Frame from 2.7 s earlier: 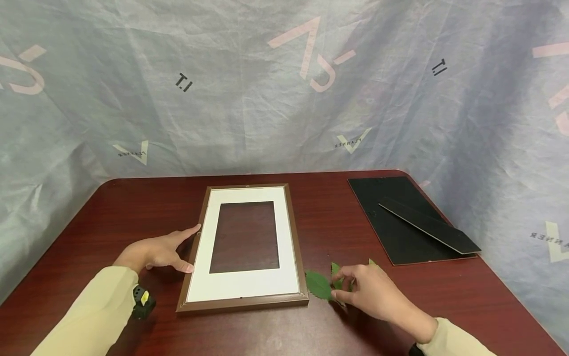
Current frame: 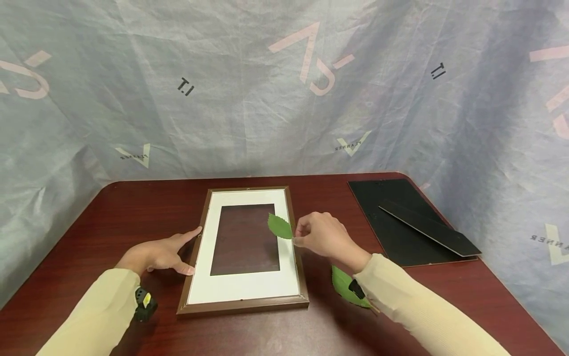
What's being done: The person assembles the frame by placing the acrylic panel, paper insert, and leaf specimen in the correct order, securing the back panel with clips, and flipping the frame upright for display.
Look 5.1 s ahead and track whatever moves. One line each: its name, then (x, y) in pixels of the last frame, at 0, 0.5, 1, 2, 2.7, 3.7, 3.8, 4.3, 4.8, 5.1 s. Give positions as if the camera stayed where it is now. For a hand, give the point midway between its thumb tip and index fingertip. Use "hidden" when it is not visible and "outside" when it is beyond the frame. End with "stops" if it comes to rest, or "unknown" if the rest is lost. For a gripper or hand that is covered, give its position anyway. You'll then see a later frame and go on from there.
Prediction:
small dark green leaf: (280, 226) (263, 224) (244, 220) (231, 227) stops
right hand: (299, 244) (282, 237) (266, 232) (248, 238) (249, 238) (265, 225) (268, 224) (288, 227) (305, 235) (315, 240)

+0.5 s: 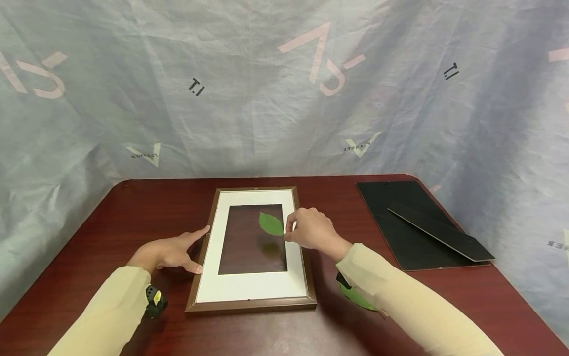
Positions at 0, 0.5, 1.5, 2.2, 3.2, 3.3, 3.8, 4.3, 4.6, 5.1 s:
small dark green leaf: (271, 224) (252, 220) (239, 227) stops
right hand: (290, 238) (274, 232) (256, 238) (257, 238) (274, 226) (277, 225) (297, 227) (313, 236) (323, 241) (351, 255)

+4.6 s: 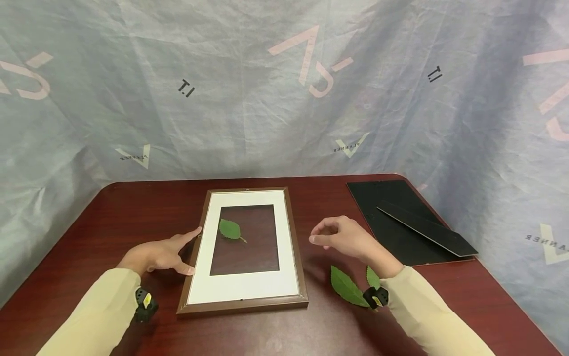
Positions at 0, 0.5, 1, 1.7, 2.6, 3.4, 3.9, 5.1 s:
medium broad green leaf: (348, 287) (348, 287) (348, 287) (348, 287) (350, 285) (338, 259) (323, 244) (268, 216)
right hand: (314, 239) (341, 252) (363, 273) (376, 302) (374, 309) (361, 282) (345, 265) (288, 231)

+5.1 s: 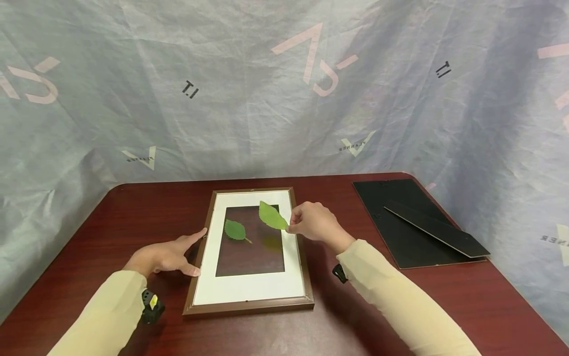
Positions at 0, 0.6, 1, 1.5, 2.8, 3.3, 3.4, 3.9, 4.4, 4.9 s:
medium broad green leaf: (273, 217) (260, 217) stops
right hand: (293, 232) (279, 230) (277, 229) (275, 232) (281, 225) (298, 222) (304, 222) (332, 228) (363, 238) (391, 258)

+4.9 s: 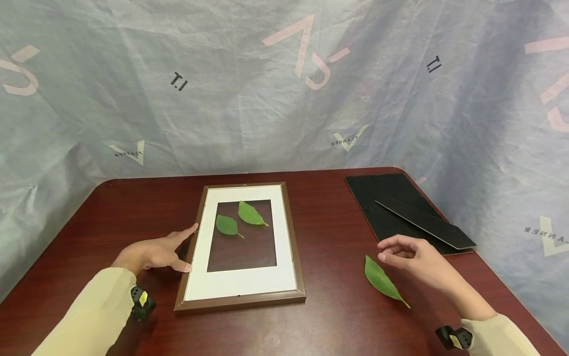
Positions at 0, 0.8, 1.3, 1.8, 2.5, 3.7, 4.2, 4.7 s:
long light green leaf: (381, 279) (381, 279) (381, 279) (382, 282) (376, 281) (332, 249) (305, 238) (275, 237)
right hand: (382, 252) (405, 283) (408, 297) (404, 302) (404, 301) (358, 268) (331, 256) (300, 252)

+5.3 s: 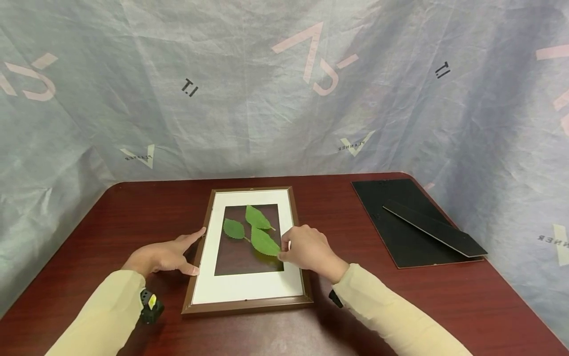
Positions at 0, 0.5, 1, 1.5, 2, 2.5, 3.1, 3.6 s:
right hand: (286, 258) (285, 260) (283, 256) (292, 243) (311, 229) (337, 223) (366, 226) (385, 227)

